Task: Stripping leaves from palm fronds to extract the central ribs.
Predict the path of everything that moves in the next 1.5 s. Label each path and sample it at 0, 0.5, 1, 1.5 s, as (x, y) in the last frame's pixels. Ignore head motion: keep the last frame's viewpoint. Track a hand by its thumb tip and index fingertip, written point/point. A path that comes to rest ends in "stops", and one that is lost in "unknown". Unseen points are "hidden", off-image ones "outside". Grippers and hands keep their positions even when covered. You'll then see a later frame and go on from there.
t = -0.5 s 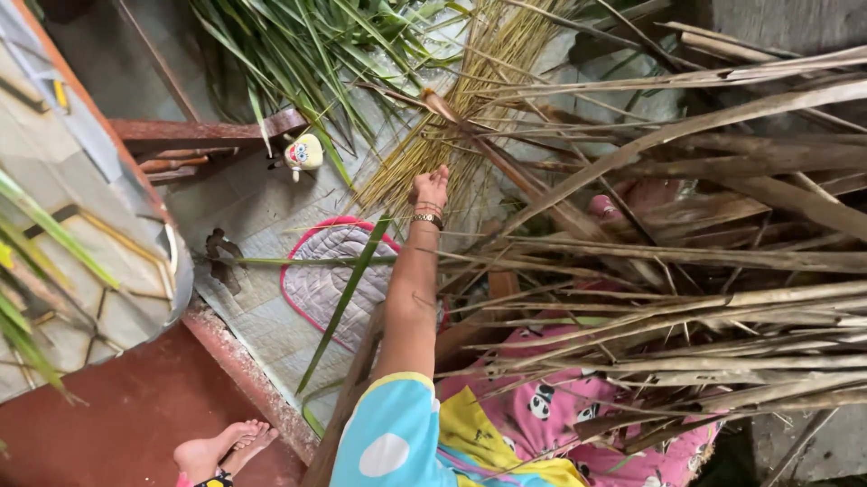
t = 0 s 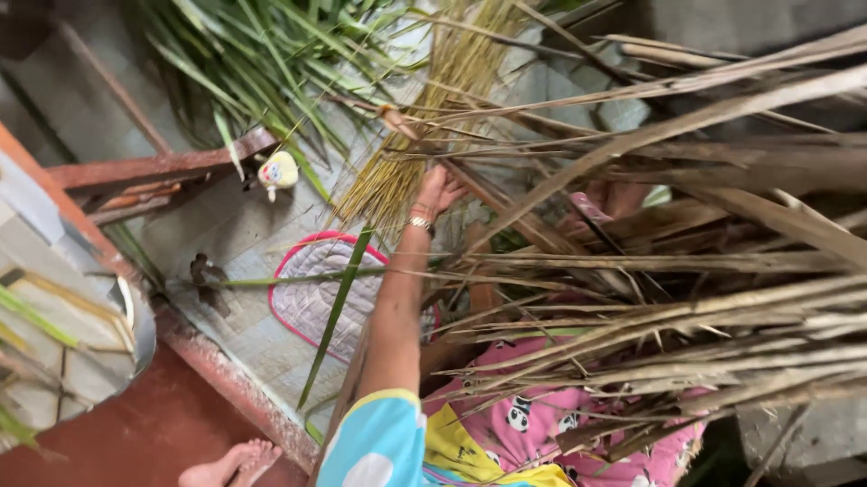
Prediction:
thin dried palm leaf strip: hidden (729, 418) (700, 387) (709, 370)
left hand: (454, 160)/(455, 171) (384, 224)/(389, 213) (362, 343)/(322, 378) (779, 189)/(791, 124)

